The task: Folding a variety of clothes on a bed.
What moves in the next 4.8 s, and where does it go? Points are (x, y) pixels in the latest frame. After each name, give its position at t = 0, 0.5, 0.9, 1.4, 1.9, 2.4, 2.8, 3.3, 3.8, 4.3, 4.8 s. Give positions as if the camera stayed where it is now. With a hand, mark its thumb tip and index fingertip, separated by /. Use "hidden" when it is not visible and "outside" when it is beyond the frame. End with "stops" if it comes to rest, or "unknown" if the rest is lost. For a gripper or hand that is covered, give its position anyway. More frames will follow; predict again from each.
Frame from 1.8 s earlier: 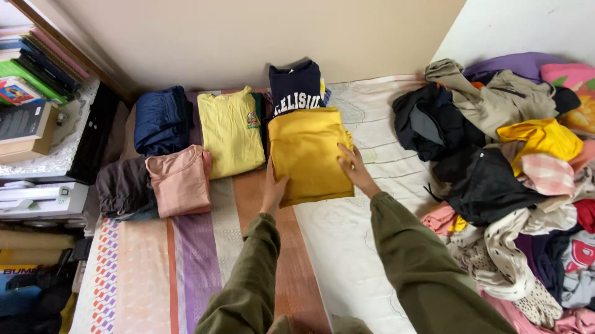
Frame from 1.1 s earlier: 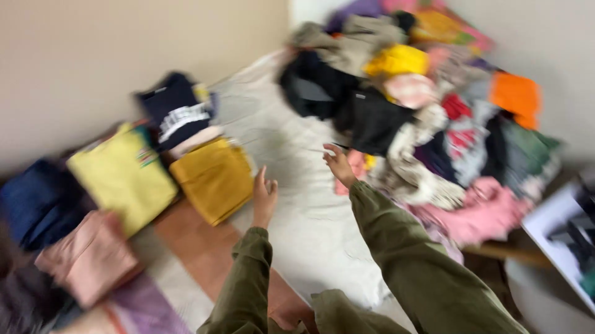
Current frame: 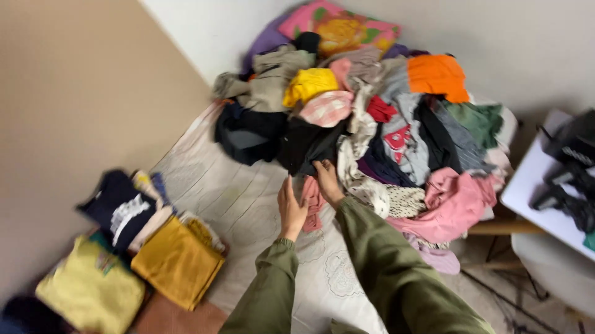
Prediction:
black shorts: (310, 146) (203, 293) outside outside (219, 276) (214, 325) (213, 312) (227, 309) (231, 329) (209, 305) (208, 294)
left hand: (307, 196)/(290, 175) (140, 324)/(124, 315) outside outside (163, 262)/(143, 244) outside/(143, 332) outside outside outside outside outside
right hand: (316, 161)/(316, 162) (191, 289)/(193, 268) (180, 314)/(177, 290) (190, 295)/(183, 282) (254, 263)/(222, 259) outside (254, 325)/(241, 303) (295, 291)/(304, 273) (305, 333)/(306, 324) (257, 228)/(252, 230) (247, 253)/(255, 245)

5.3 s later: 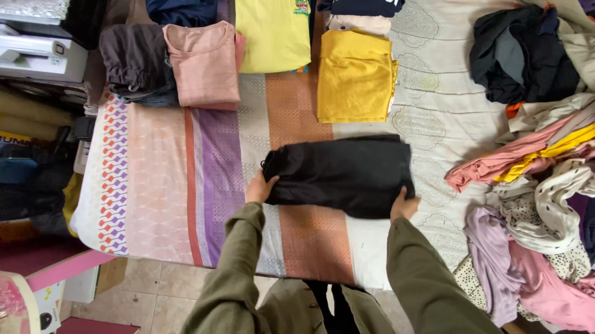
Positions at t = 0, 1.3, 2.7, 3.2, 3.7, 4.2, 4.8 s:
black shorts: (338, 175) (352, 142) (330, 169) (377, 171) (375, 175) (387, 62) (367, 78)
left hand: (276, 175)/(261, 169) (284, 143)/(283, 134) (277, 162)/(255, 153) (392, 176)/(390, 153) (359, 167)/(358, 151) (369, 60)/(365, 31) (390, 157)/(382, 129)
right hand: (405, 184)/(417, 189) (418, 141)/(416, 133) (333, 171)/(339, 153) (416, 162)/(406, 163) (407, 175)/(403, 176) (437, 72)/(442, 67) (435, 175)/(446, 158)

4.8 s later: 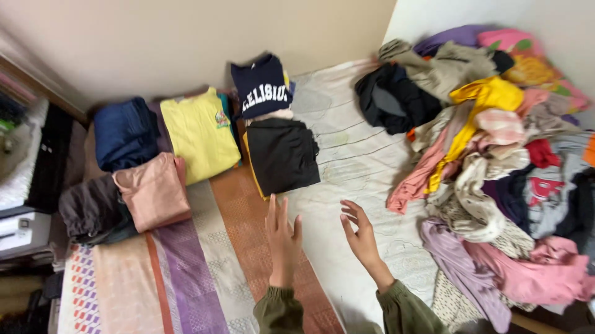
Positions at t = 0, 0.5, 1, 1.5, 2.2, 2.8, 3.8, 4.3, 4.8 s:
left hand: (299, 215)/(283, 196) (296, 238)/(279, 213) (330, 254)/(314, 224) (397, 264)/(391, 230) (474, 272)/(471, 237) (593, 203)/outside outside outside outside
right hand: (342, 214)/(345, 199) (406, 229)/(408, 210) (421, 250)/(425, 228) (485, 287)/(491, 265) (537, 293)/(541, 275) outside outside outside outside

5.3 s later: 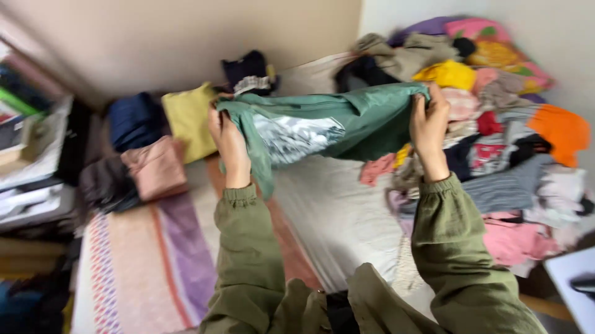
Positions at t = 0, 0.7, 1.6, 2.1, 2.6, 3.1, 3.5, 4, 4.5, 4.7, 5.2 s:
green printed T-shirt: (325, 128) (351, 139) (401, 142) (227, 204) (229, 190) (291, 198) (287, 195) (297, 175) (252, 143) (238, 141) (246, 111)
left hand: (225, 108)/(230, 97) (233, 137)/(228, 119) (276, 127)/(271, 114) (91, 199)/(88, 196) (164, 114)/(155, 101) (316, 205)/(316, 219) (300, 209)/(313, 208) (199, 194)/(209, 191) (64, 179)/(81, 163) (67, 144)/(89, 127) (72, 165)/(94, 144)
right hand: (419, 92)/(417, 92) (480, 65)/(492, 54) unknown

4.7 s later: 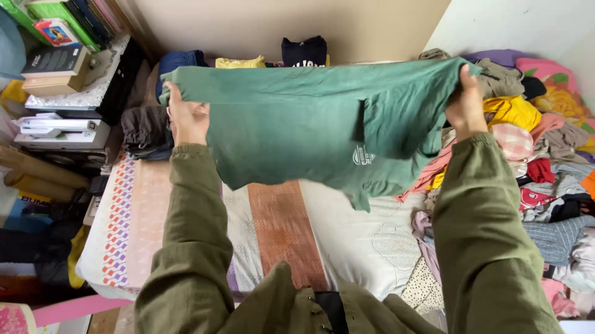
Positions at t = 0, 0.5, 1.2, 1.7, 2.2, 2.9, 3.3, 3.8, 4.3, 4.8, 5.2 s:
green printed T-shirt: (316, 125) (337, 99) (323, 170) (325, 178) (324, 162) (327, 168) (326, 177) (330, 196) (325, 197) (326, 192) (324, 191)
left hand: (165, 80)/(185, 70) (163, 101)/(184, 88) (241, 215)/(242, 225) (231, 224)/(225, 228) (243, 175)/(243, 175) (253, 198)/(242, 200) (244, 205)/(236, 208) (296, 224)/(292, 209) (251, 212)/(242, 199) (259, 154)/(256, 137) (258, 160)/(260, 151)
right hand: (471, 62)/(458, 61) (494, 75)/(494, 57) (396, 238)/(413, 239) (421, 253)/(417, 257) (409, 173)/(407, 168) (402, 204)/(406, 205) (417, 216)/(425, 221) (369, 229)/(375, 214) (401, 219)/(409, 207) (385, 154)/(394, 148) (391, 143)/(390, 148)

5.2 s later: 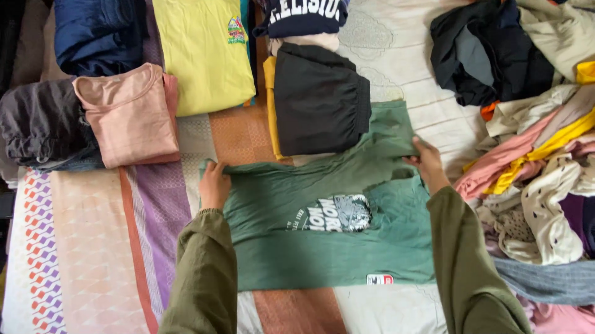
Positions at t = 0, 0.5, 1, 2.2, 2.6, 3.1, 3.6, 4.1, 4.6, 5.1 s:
green printed T-shirt: (321, 218) (320, 248) (321, 256) (275, 246) (328, 247) (346, 248) (341, 257) (347, 250) (340, 254) (357, 274)
left hand: (225, 177)/(226, 162) (208, 272)/(214, 257) (347, 243)/(347, 223) (161, 230)/(143, 231) (342, 266)/(334, 226) (336, 248)/(335, 229) (313, 247)/(300, 228) (313, 230)/(291, 209) (298, 249)/(282, 237) outside
right hand: (415, 140)/(412, 143) (441, 247)/(450, 248) (352, 235)/(352, 215) (283, 236)/(285, 214) (387, 219)/(355, 220) (385, 234)/(398, 223) (368, 253)/(385, 238) (350, 230)/(361, 210) (345, 252)/(361, 241) (388, 246)/(347, 229)

